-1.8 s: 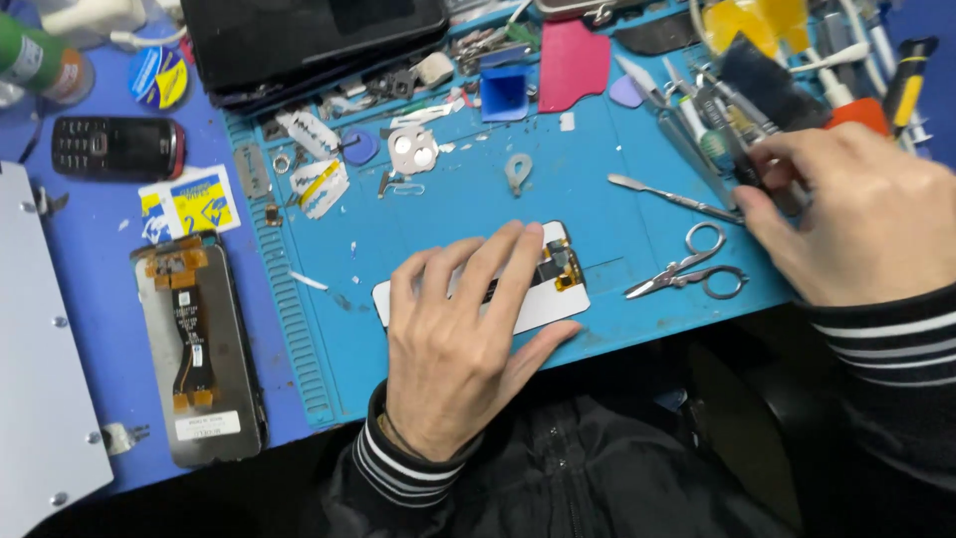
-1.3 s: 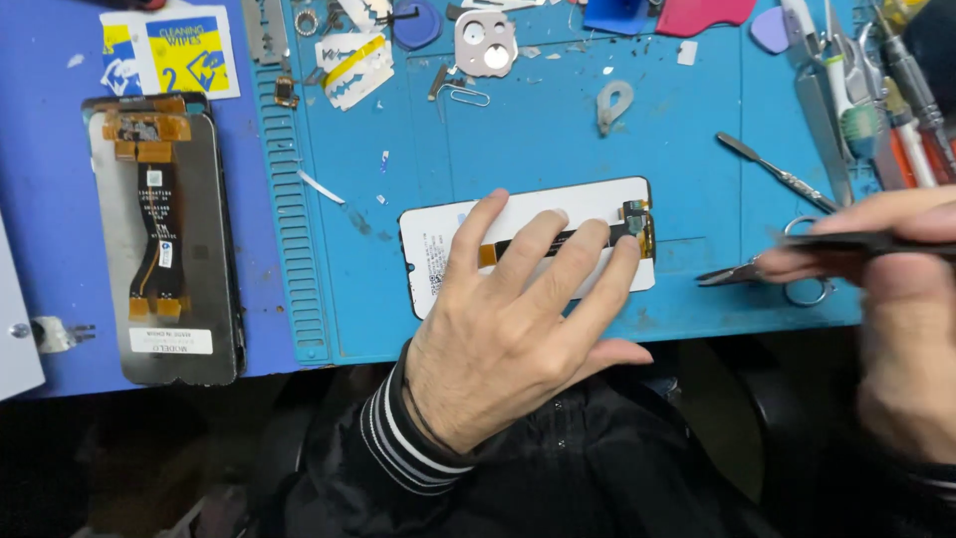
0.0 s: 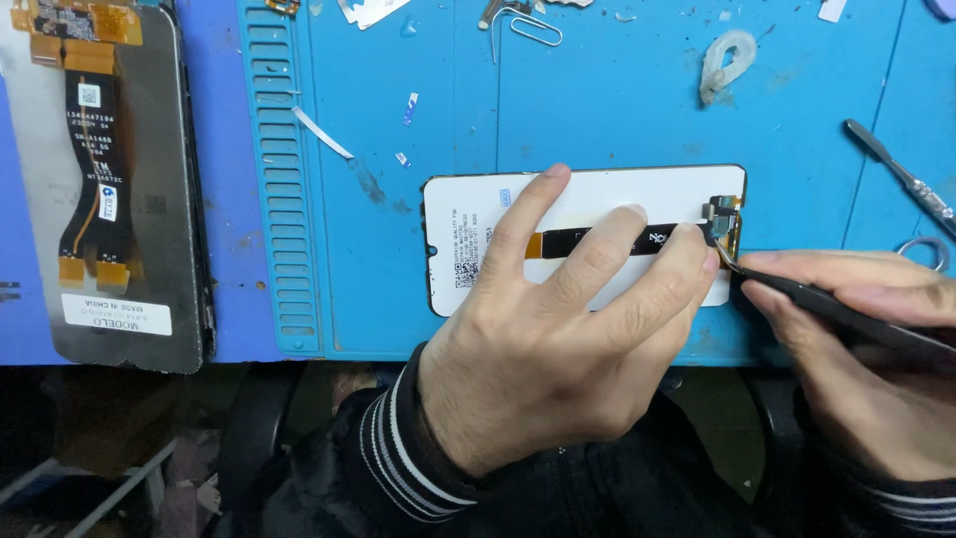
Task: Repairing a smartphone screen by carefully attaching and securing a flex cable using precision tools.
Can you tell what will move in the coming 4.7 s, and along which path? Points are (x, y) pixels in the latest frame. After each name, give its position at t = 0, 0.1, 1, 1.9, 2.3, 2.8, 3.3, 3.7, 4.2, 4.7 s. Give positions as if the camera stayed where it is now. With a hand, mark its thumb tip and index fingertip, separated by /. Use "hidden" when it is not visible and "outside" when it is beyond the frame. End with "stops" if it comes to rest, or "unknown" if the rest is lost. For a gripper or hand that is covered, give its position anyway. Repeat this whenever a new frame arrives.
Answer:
black curved tweezers: (854, 318) (850, 331) (881, 304) (843, 336) (843, 337) (843, 336) (841, 339) (840, 340) (832, 344) (830, 349)
left hand: (675, 292)/(686, 258) (671, 297)/(691, 260) (683, 287)/(688, 257) (684, 290)/(663, 294) (682, 293)/(670, 292) (681, 291)/(669, 290) stops
right hand: (764, 282)/(765, 276) (765, 278)/(763, 267) (800, 282)/(787, 261) (782, 315)/(818, 310) (782, 317)/(803, 307) (779, 321)/(811, 307) (782, 311)/(785, 307) (790, 318)/(777, 298) (780, 311)/(778, 319) (774, 311)/(761, 283)

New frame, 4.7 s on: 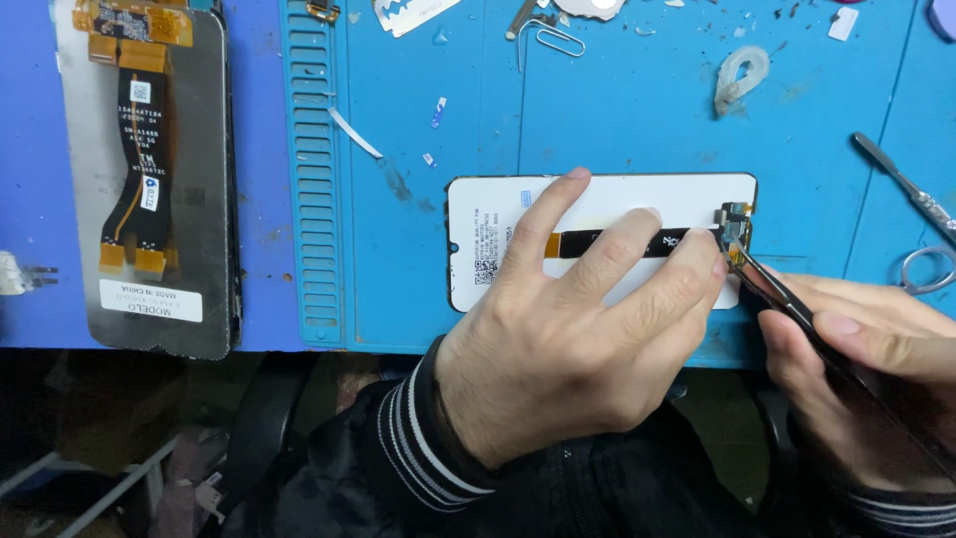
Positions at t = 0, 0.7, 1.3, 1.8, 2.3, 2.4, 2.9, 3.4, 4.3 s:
black curved tweezers: (832, 356) (838, 359) (825, 363) (839, 360) (810, 382) (807, 382) (823, 374) (831, 374) (847, 358)
left hand: (689, 291)/(678, 286) (695, 292)/(696, 275) (694, 293)/(685, 287) (690, 299)/(690, 285) (695, 296)/(683, 290) (694, 296)/(685, 285) (694, 297)/(685, 292) (695, 295)/(689, 288) (718, 291)/(684, 283)
right hand: (778, 318)/(766, 290) (779, 320)/(749, 276) (767, 321)/(734, 282) (784, 335)/(839, 332) (759, 340)/(728, 291) (774, 345)/(766, 289) (767, 330)/(773, 329) (782, 344)/(792, 324) (801, 343)/(843, 311)

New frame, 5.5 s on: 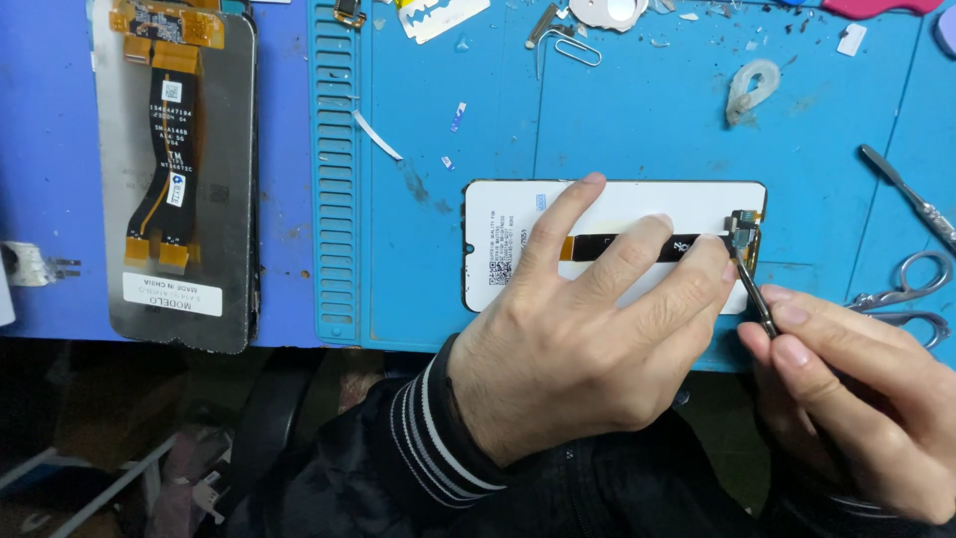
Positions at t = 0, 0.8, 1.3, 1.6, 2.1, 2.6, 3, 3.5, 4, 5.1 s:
black curved tweezers: (793, 374) (822, 377) (784, 369) (779, 367) (857, 374) (835, 375) (813, 371) (898, 321) (869, 389) (901, 325)
left hand: (707, 295)/(703, 273) (713, 287)/(700, 289) (711, 291)/(704, 274) (708, 293)/(703, 276) (716, 289)/(696, 281) (712, 294)/(707, 282) (717, 289)/(703, 279) (712, 368)/(719, 276) (712, 307)/(701, 325) (385, 355)/(368, 389)
right hand: (753, 357)/(784, 337) (778, 335)/(809, 324) (779, 374)/(770, 315) (765, 390)/(769, 341) (801, 342)/(871, 348) (786, 322)/(809, 326) (803, 357)/(773, 318) (873, 308)/(913, 325) (810, 343)/(799, 355) (889, 305)/(892, 303)

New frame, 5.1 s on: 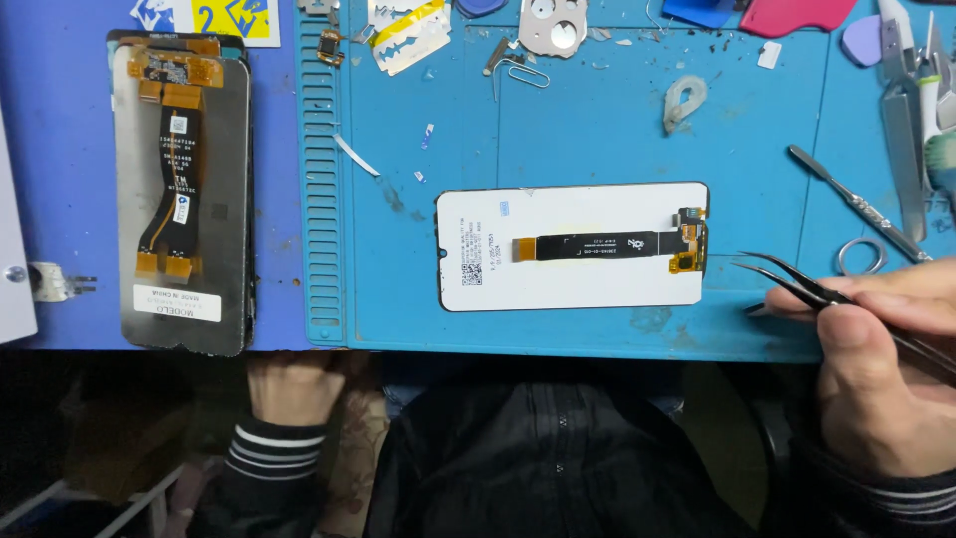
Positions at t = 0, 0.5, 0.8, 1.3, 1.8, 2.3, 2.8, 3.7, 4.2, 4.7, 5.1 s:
black curved tweezers: (859, 315) (854, 321) (852, 326) (855, 324) (902, 275) (910, 307) (836, 276) (826, 260) stops
left hand: (384, 363)/(367, 397) (402, 358)/(384, 359) (417, 341)/(400, 324) (451, 388)/(433, 340) outside/(633, 532) (691, 277)/(661, 260) (679, 298)/(671, 285) (672, 292)/(665, 286) stops
right hand: (846, 297)/(851, 295) (836, 305)/(854, 310) (832, 308)/(854, 306) (834, 297)/(849, 305) (945, 339)/(909, 265) (854, 273)/(843, 215) (842, 286)/(776, 241) (835, 268)/(755, 238) (842, 305)/(746, 243) (833, 288)/(747, 238) (855, 282)/(749, 240)

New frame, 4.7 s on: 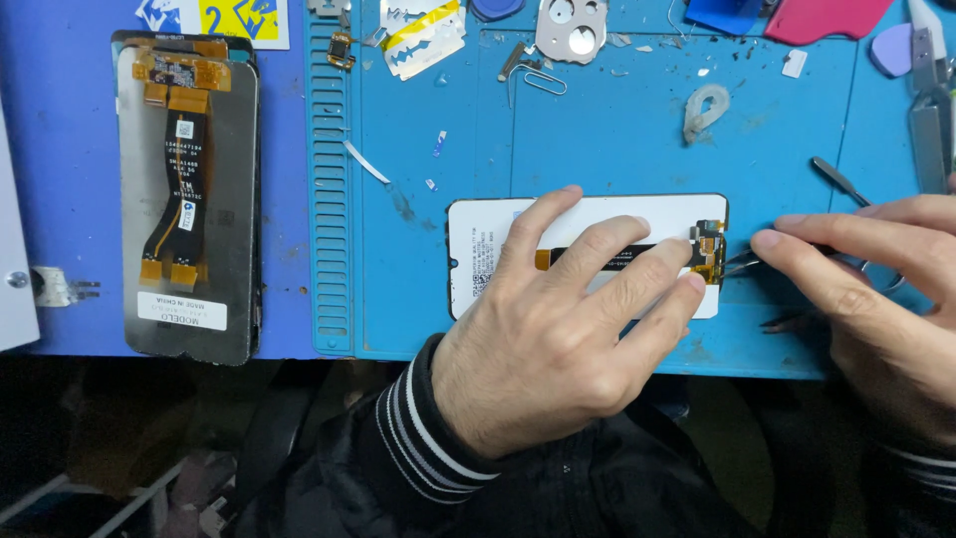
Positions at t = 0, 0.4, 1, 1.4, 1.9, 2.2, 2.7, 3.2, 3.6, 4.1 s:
right hand: (848, 288)/(760, 237) (871, 283)/(763, 239) (866, 281)/(756, 233) (858, 278)/(749, 237) (863, 279)/(750, 238) (853, 276)/(748, 243) (841, 248)/(750, 238) (856, 272)/(754, 240) (840, 281)/(760, 239) (824, 271)/(761, 247)

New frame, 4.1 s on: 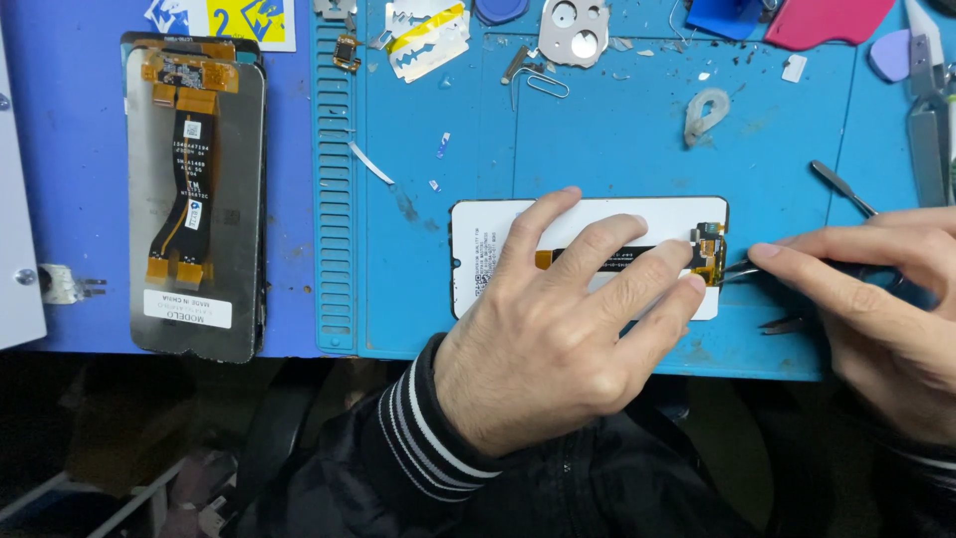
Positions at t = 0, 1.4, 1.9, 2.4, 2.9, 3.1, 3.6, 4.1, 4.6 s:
black curved tweezers: (839, 269) (843, 285) (843, 280) (842, 289) (840, 288) (839, 288) (842, 305) (843, 314) (839, 315)
right hand: (825, 271)/(763, 247) (787, 286)/(775, 263) (781, 284)/(768, 258) (786, 296)/(761, 265) (781, 287)/(768, 267) (778, 282)/(762, 265) (784, 295)/(763, 272) (803, 312)/(762, 281) (818, 316)/(760, 292)

